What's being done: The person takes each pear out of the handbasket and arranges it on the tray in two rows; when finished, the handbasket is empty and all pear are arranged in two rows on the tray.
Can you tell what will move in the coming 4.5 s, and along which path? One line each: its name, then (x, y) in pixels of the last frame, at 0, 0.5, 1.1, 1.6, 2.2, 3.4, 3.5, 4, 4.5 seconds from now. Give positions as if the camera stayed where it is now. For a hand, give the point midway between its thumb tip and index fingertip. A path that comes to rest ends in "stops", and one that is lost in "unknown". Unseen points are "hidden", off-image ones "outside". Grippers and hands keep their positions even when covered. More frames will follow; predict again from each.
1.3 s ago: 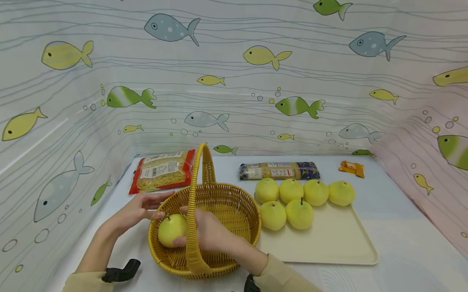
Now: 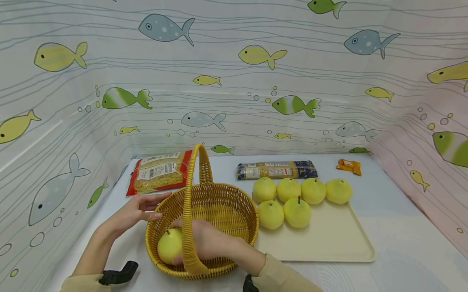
yellow-green pear: (171, 246) (174, 252) (175, 252) (185, 244) (201, 228) (229, 205) (230, 204) (239, 199) (260, 196)
right hand: (165, 246) (165, 250) (166, 252) (184, 250) (187, 231) (217, 205) (218, 203) (228, 197) (250, 195)

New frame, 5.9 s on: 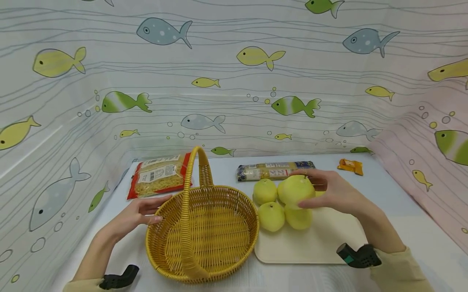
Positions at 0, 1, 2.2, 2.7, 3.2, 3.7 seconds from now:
yellow-green pear: (298, 192) (320, 194) (328, 219) stops
right hand: (292, 189) (315, 193) (322, 218) (327, 217) stops

